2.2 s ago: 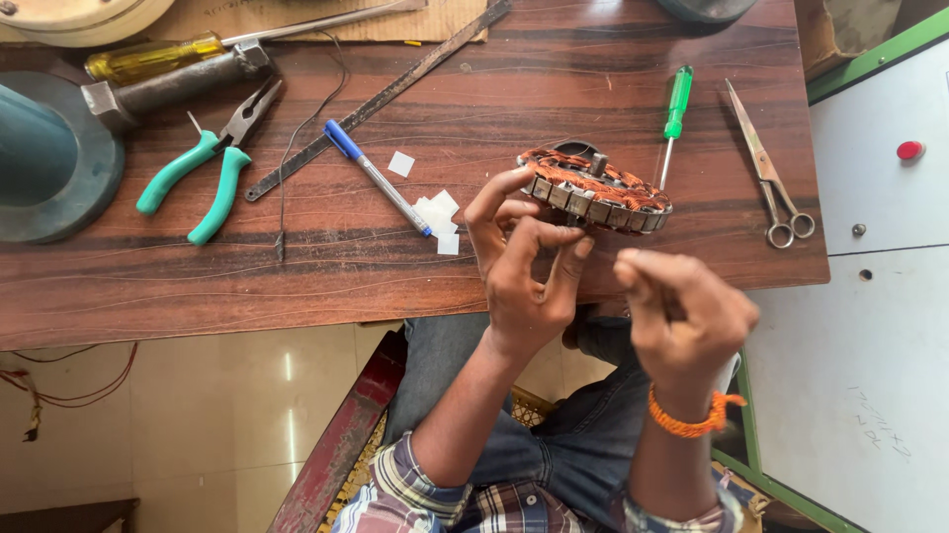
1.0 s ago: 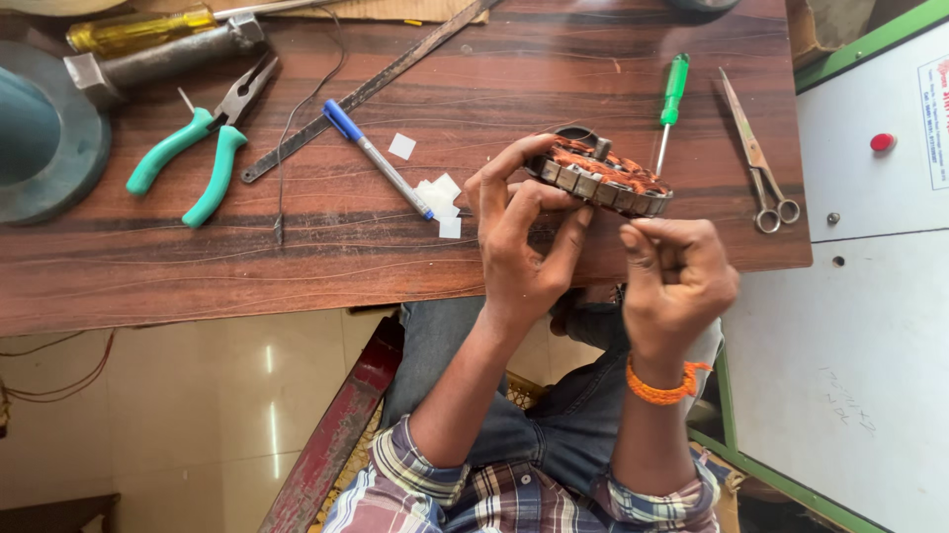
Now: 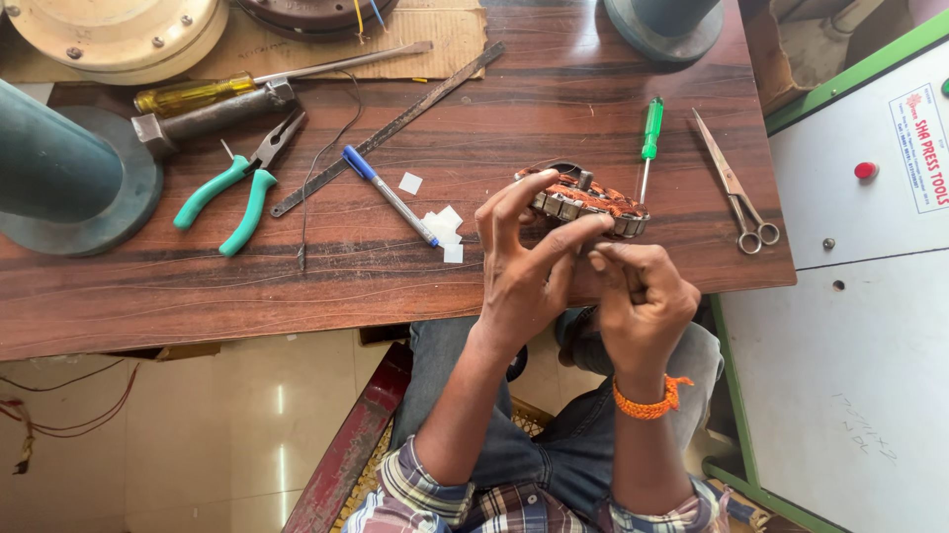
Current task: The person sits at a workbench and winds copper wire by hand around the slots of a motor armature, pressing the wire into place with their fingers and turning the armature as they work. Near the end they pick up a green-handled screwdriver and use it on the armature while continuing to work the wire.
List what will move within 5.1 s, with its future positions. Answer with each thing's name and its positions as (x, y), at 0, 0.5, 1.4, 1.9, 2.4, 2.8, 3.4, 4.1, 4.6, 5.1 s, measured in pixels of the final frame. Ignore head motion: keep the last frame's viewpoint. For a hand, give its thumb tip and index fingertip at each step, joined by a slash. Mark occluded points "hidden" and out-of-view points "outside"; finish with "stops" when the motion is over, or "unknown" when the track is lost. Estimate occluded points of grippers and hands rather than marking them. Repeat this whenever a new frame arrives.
left hand: (584, 243)/(604, 220) (598, 251)/(594, 245) (589, 232)/(578, 231) (586, 236)/(581, 226) (588, 234)/(579, 200) (590, 235)/(585, 205) (554, 252)/(599, 195) (603, 251)/(589, 244) (586, 231)/(575, 233) (592, 229)/(583, 227)
right hand: (601, 254)/(609, 255) (613, 265)/(624, 259) (652, 193)/(670, 207) (647, 211)/(663, 219) (613, 162)/(625, 167) (619, 155)/(626, 159) (666, 239)/(677, 241) (607, 270)/(617, 270) (598, 179)/(607, 178) (660, 174)/(672, 187)

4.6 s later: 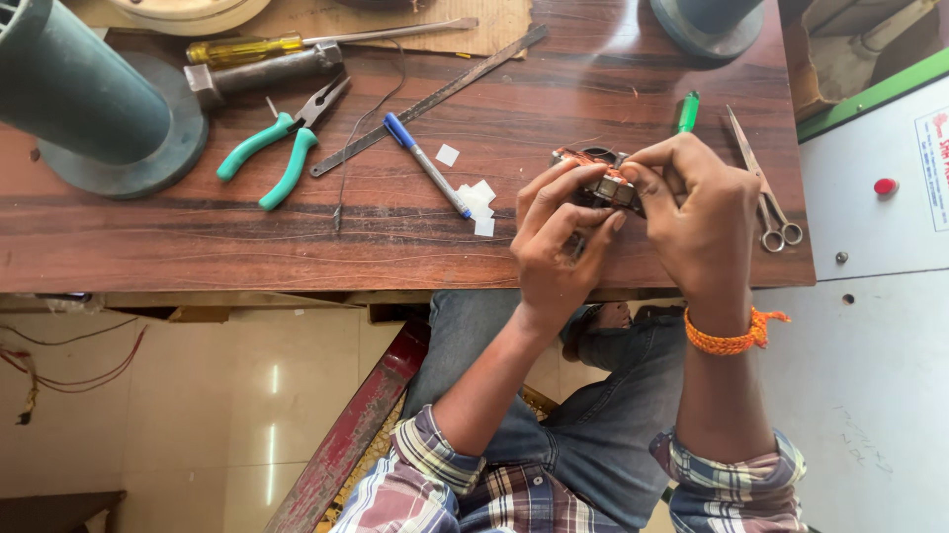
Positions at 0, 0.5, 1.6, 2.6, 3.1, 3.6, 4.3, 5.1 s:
left hand: (616, 214)/(606, 215) (621, 213)/(614, 210) (612, 214)/(603, 218) (618, 219)/(628, 205) (623, 223)/(611, 223) (613, 208)/(602, 214) (625, 234)/(642, 220) (609, 213)/(596, 214)
right hand: (633, 163)/(642, 162) (692, 165)/(703, 178) (650, 224)/(663, 226) (650, 231)/(659, 235) (641, 249)/(652, 248) (646, 160)/(654, 162) (639, 235)/(647, 241) (638, 161)/(649, 161)

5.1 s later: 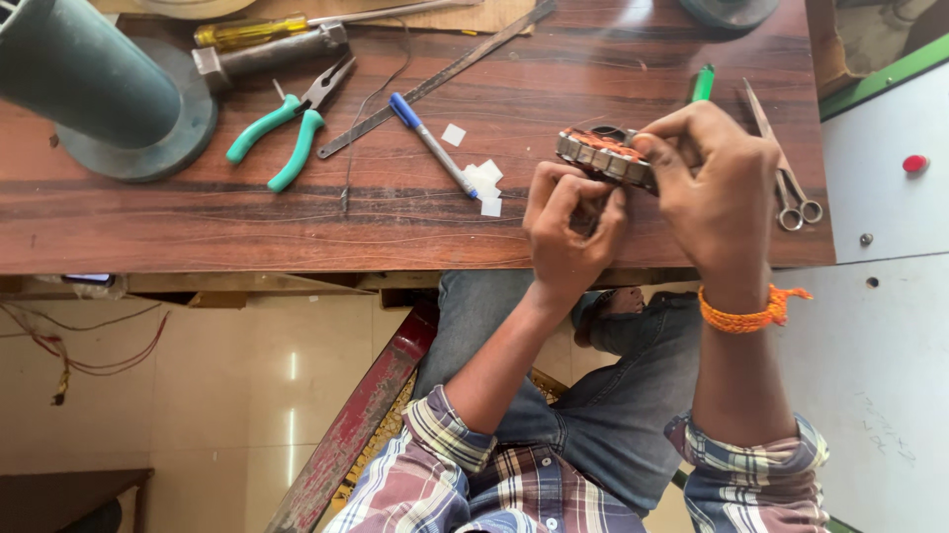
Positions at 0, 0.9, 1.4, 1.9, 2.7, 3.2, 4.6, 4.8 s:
copper-wound motor armature: (611, 157) (626, 162) (617, 158) (630, 162) stops
left hand: (616, 192)/(603, 194) (632, 220)/(648, 201) (617, 197)/(608, 198) (608, 190)/(604, 186) (637, 210)/(628, 200) (649, 210)/(636, 203) (626, 195)/(614, 202) (629, 203)/(621, 196)
right hand: (646, 138)/(657, 138) (644, 233)/(655, 237) (644, 175)/(658, 171) (693, 147)/(704, 161) (646, 230)/(662, 231) (680, 202)/(694, 206) (673, 198)/(688, 199) (649, 210)/(660, 210)

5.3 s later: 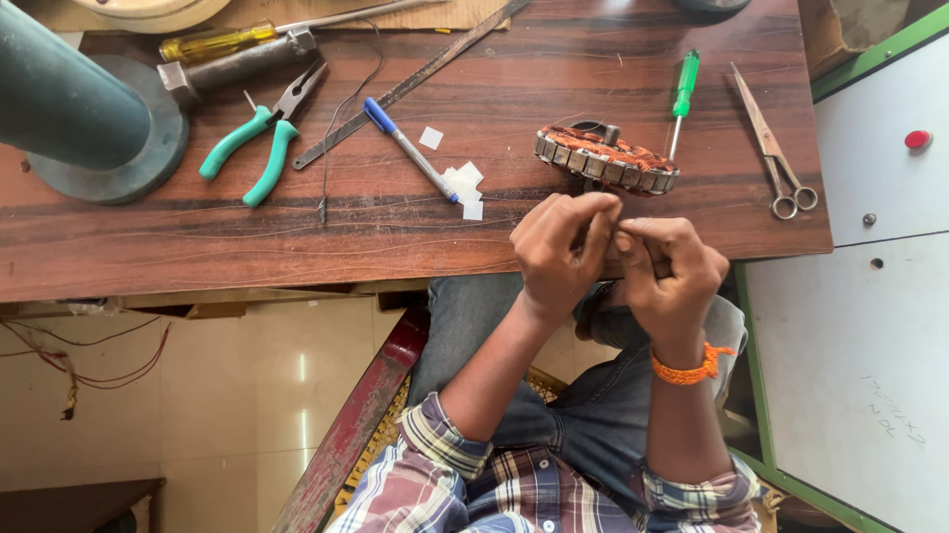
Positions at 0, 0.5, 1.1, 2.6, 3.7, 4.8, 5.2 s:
left hand: (612, 202)/(610, 196) (608, 195)/(598, 198) (607, 194)/(596, 201) (603, 211)/(627, 177) (630, 223)/(639, 193) (615, 192)/(608, 200) (613, 194)/(607, 202)
right hand: (623, 228)/(636, 224) (627, 169)/(647, 167) (627, 139)/(640, 142) (669, 184)/(684, 195) (636, 232)/(649, 234) (639, 135)/(646, 130) (672, 160)/(691, 168)

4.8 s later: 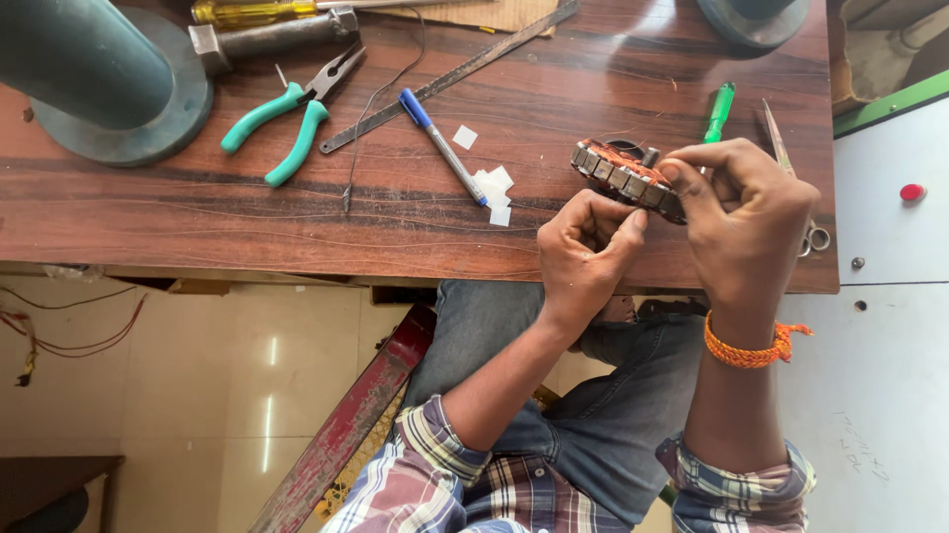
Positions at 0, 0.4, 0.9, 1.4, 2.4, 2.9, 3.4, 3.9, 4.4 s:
left hand: (639, 214)/(630, 222) (636, 216)/(629, 223) (646, 229)/(663, 208) (640, 245)/(662, 221) (625, 214)/(618, 222) (636, 217)/(627, 225) (662, 241)/(665, 203) (652, 262)/(657, 233) (641, 225)/(631, 221)
right hand: (672, 162)/(680, 158) (698, 190)/(716, 199) (681, 236)/(697, 243) (643, 250)/(655, 252) (652, 175)/(662, 171) (694, 189)/(707, 195) (681, 242)/(693, 247) (646, 268)/(659, 269) (681, 236)/(693, 233)

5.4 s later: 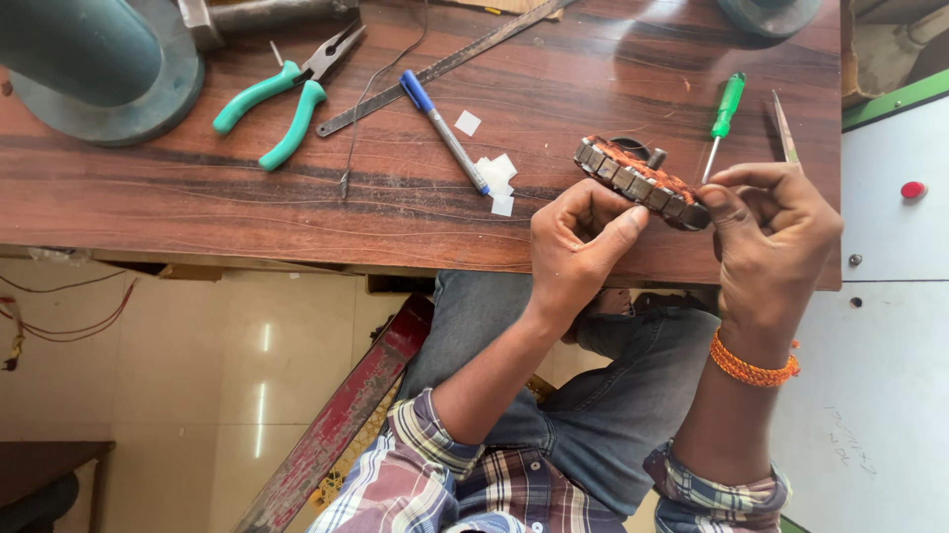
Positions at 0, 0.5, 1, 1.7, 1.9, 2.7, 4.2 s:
left hand: (637, 213)/(628, 220) (641, 213)/(628, 216) (624, 219)/(662, 190) (627, 242)/(665, 214) (639, 237)/(651, 219) (633, 212)/(622, 222) (632, 222)/(643, 204)
right hand: (701, 184)/(720, 181) (711, 214)/(730, 219) (676, 257)/(682, 253) (640, 257)/(642, 243) (656, 257)/(662, 248) (664, 166)/(673, 167) (643, 249)/(645, 246)

